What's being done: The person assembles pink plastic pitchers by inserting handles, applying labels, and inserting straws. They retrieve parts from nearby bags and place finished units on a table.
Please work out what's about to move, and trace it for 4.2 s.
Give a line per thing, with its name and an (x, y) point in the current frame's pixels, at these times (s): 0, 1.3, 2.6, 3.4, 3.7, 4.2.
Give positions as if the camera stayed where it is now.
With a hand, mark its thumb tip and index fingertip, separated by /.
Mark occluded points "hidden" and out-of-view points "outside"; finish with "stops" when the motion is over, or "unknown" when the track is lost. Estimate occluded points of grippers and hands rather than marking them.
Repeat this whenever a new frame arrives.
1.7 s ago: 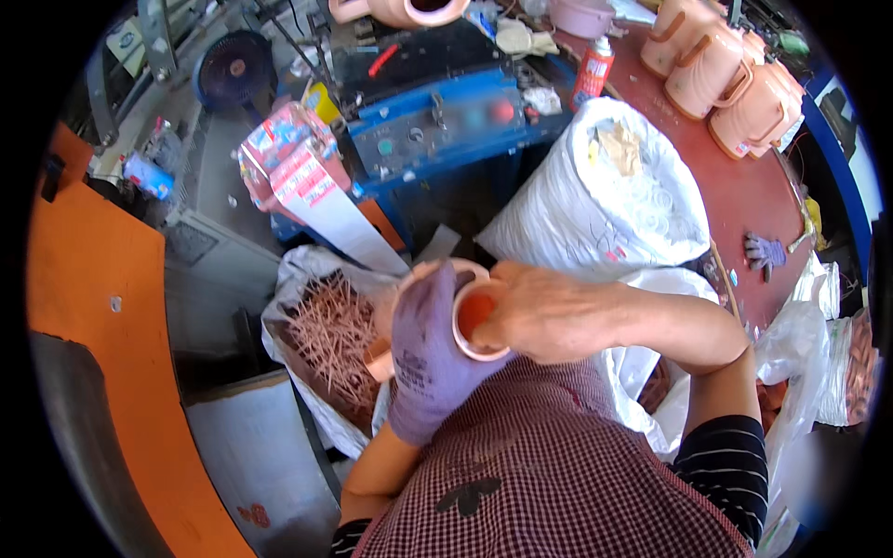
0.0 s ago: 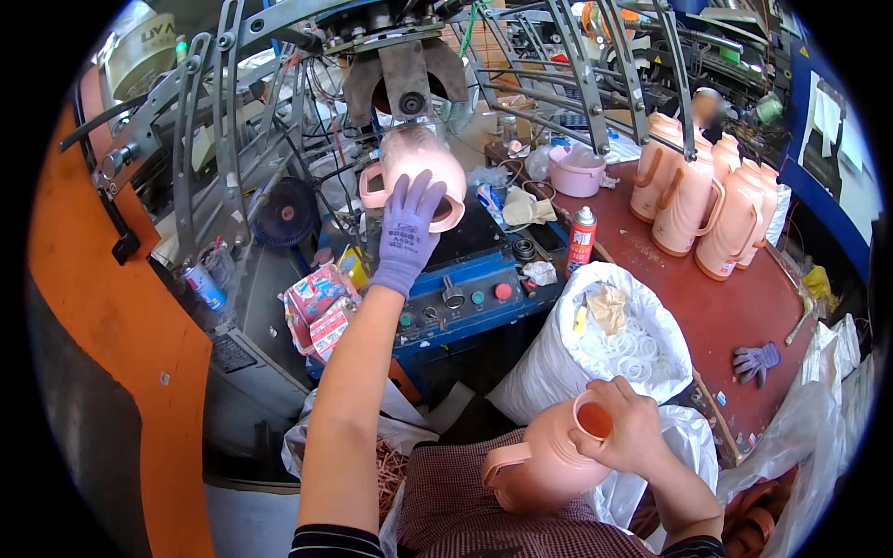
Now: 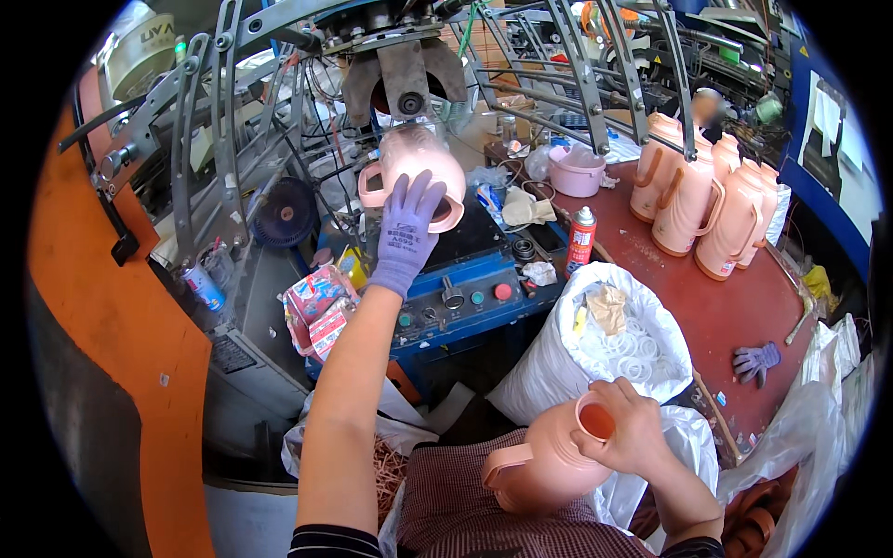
pink plastic pitcher: (553, 458) (574, 465) (476, 448) (441, 474) (466, 478) (487, 471)
pink plastic pitcher: (416, 170) (427, 189) stops
orange round pitcher base: hidden hidden (557, 401) (562, 474) (567, 491) (579, 488)
left hand: (432, 225)/(440, 188) (531, 433)/(564, 370) (371, 468)/(393, 457) (329, 431)/(322, 410) (381, 461)/(357, 400) (409, 446)/(385, 382)
right hand: (574, 438)/(597, 392) (683, 433)/(688, 411) (555, 451)/(565, 407) (619, 436)/(601, 456) (633, 525)/(636, 522) (676, 494)/(680, 493)

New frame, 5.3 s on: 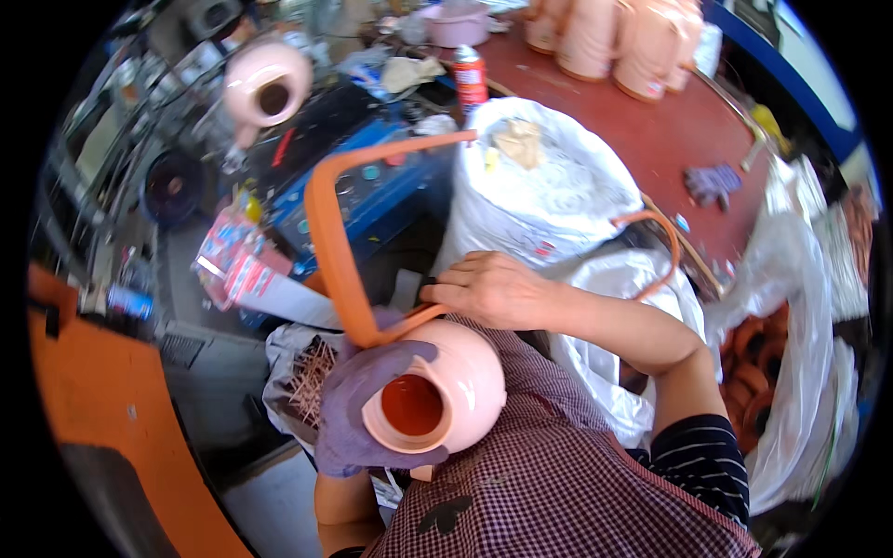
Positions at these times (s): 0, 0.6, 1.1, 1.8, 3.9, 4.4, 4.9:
pink plastic pitcher: (440, 388) (334, 390) (373, 389) (449, 372) hidden hidden hidden
orange U-shaped handle: (335, 188) (351, 157) (320, 276) (369, 240) hidden hidden hidden
left hand: (450, 440)/(420, 354) (354, 417)/(282, 364) (422, 432)/(342, 363) (357, 311)/(376, 326) (339, 510)/(334, 521) (368, 557)/outside outside
right hand: (450, 318)/(434, 294) (406, 239)/(413, 265) (389, 321)/(375, 331) (457, 293)/(438, 318) (488, 190)/(481, 181) (438, 350)/(436, 352) (445, 379)/(443, 378)

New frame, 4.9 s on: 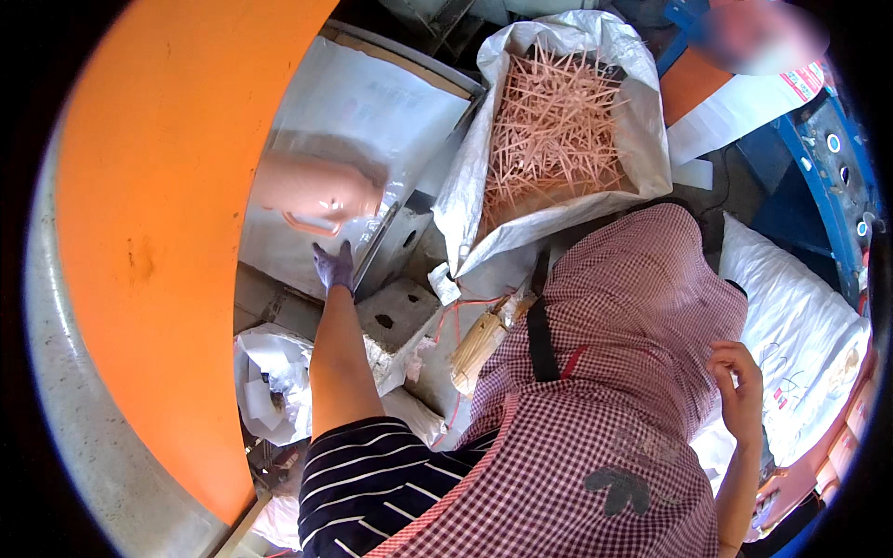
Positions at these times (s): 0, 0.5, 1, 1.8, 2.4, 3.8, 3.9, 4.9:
pink plastic pitcher: (318, 188) (318, 188) (361, 131) (790, 283) (874, 333) (809, 348) (813, 360) (820, 420)
left hand: (343, 243)/(310, 245) (316, 200)/(304, 224) (319, 166)/(330, 159) (667, 264)/(709, 296) (616, 219)/(623, 150) (679, 319)/(707, 279) (682, 323)/(708, 283) (731, 63)/(711, 20)
right hand: (718, 368)/(716, 360) (712, 366)/(709, 361) (715, 358)/(710, 354) (716, 359)/(714, 348) (787, 96)/(798, 63) (754, 286)/(754, 286) (749, 286)/(755, 284) (703, 389)/(711, 374)

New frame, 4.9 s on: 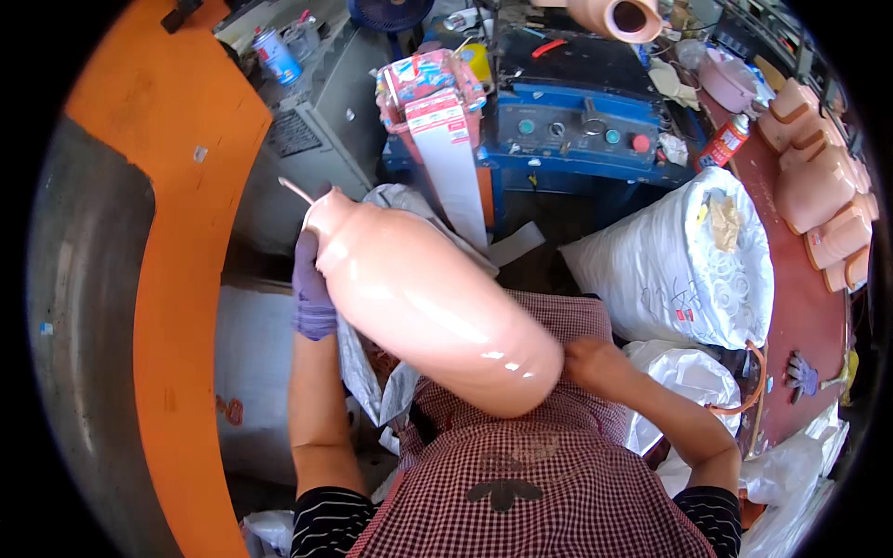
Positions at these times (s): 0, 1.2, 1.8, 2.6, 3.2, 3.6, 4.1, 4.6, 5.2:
pink plastic pitcher: (617, 15) (617, 15) (617, 15) (617, 15) (617, 15) outside (714, 314) (671, 334) (665, 331)
pink plastic pitcher: (433, 307) (391, 233) (545, 285) (536, 283) (528, 269) (487, 231) outside outside outside
translucent white plastic ring: hidden hidden hidden hidden hidden hidden (769, 355) (721, 328) (701, 295)
translucent white plastic ring: hidden hidden (600, 288) (570, 304) (554, 282) hidden hidden hidden hidden
left hand: (310, 236)/(342, 193) (380, 252)/(296, 155) (581, 329)/(563, 233) (577, 331)/(572, 244) (561, 313)/(550, 237) (477, 267)/(376, 151) (545, 44)/outside (610, 33)/(634, 8) (603, 29)/(634, 4)
right hand: (562, 377)/(561, 362) (722, 288)/(724, 289) (610, 320)/(602, 293) (572, 326)/(569, 308) (569, 299)/(557, 284) (613, 36)/outside (731, 371)/(774, 302) (690, 348)/(725, 296) (677, 337)/(707, 323)

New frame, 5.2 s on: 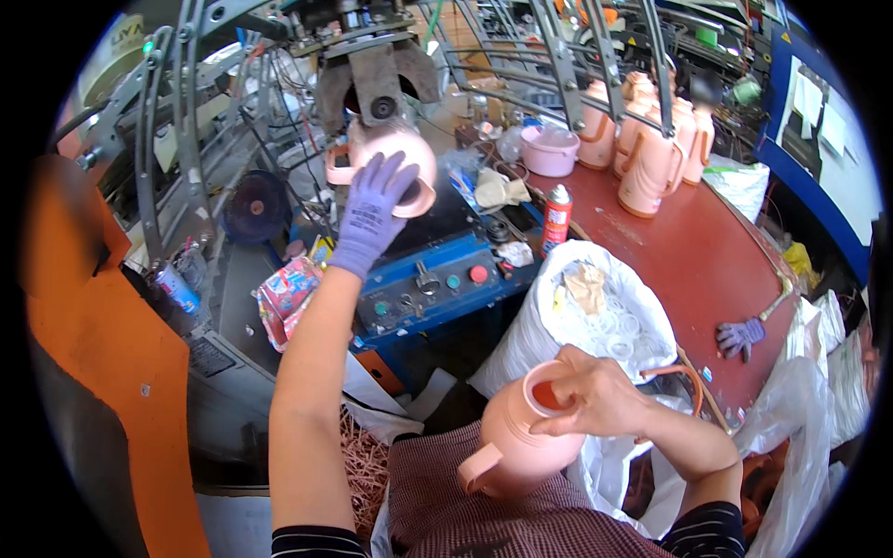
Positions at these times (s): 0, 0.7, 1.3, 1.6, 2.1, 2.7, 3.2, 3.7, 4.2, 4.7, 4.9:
pink plastic pitcher: (530, 432) (531, 436) (430, 438) (444, 445) (484, 450) (509, 442) (483, 437) (423, 410) (448, 447) (460, 431) (464, 443)
orange round pitcher base: hidden hidden hidden hidden hidden hidden (741, 470) (555, 511) (511, 388) (560, 380) (569, 414)
translucent white plastic ring: (550, 389) (536, 428) (481, 400) (465, 449) (480, 461) hidden hidden hidden hidden hidden hidden
left hand: (402, 202)/(414, 167) (557, 472)/(524, 369) (462, 458)/(390, 391) (494, 470)/(442, 412) (505, 472)/(485, 428) (472, 426)/(442, 366) (401, 394)/(389, 362) (365, 455)/(339, 424) (373, 493)/(369, 477) (336, 463)/(328, 445) (303, 438)/(318, 414)
right hand: (541, 432)/(570, 405) (562, 460)/(554, 445) (486, 437)/(473, 416) (478, 473)/(466, 463) (489, 476)/(490, 470) (717, 442)/(722, 427) (742, 471)/(751, 454) (572, 530)/(557, 509) (528, 408)/(532, 375) (576, 385)/(559, 384) (587, 395)/(564, 392)

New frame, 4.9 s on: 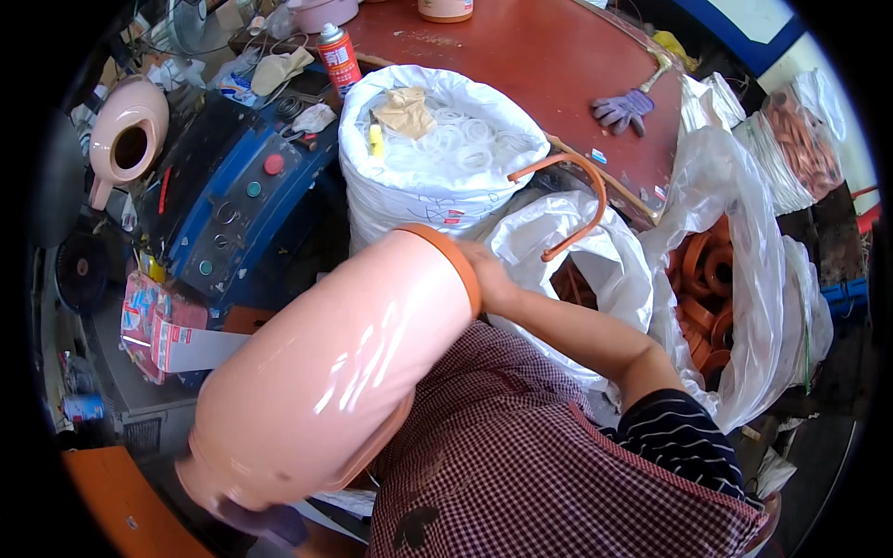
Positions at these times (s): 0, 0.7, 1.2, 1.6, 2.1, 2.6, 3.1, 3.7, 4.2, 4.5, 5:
pink plastic pitcher: (332, 370) (352, 385) (312, 423) (284, 449) (279, 449) (343, 424) (279, 345) (571, 21) outside stops
orange round pitcher base: (446, 262) (448, 340) hidden hidden hidden hidden hidden hidden hidden hidden hidden
orange U-shaped handle: (593, 174) (593, 174) (556, 118) (202, 220) (213, 312) (268, 280) (145, 247) outside hidden hidden hidden
white label backing strip: (195, 349) (195, 349) (195, 349) (195, 349) (195, 349) (195, 349) (195, 349) (195, 349) (207, 361) (220, 347) (264, 407)
left hand: (204, 468)/(203, 429) (249, 424)/(210, 400) (309, 456)/(208, 412) (337, 470)/(227, 446) (392, 461)/(274, 404) (323, 401)/(313, 356) (214, 372)/(242, 325) (335, 288)/(325, 279) (189, 342)/(157, 336) (200, 323)/(165, 319) (198, 324)/(162, 324)
right hand: (456, 231)/(429, 239) (569, 238)/(559, 254) (492, 183)/(479, 187) (284, 261)/(302, 292) (296, 319)/(300, 351) (378, 259)/(383, 299) (426, 334)/(410, 311) (614, 22)/(622, 40) (491, 14)/(486, 9) (247, 292)/(239, 279) (270, 394)/(268, 392)

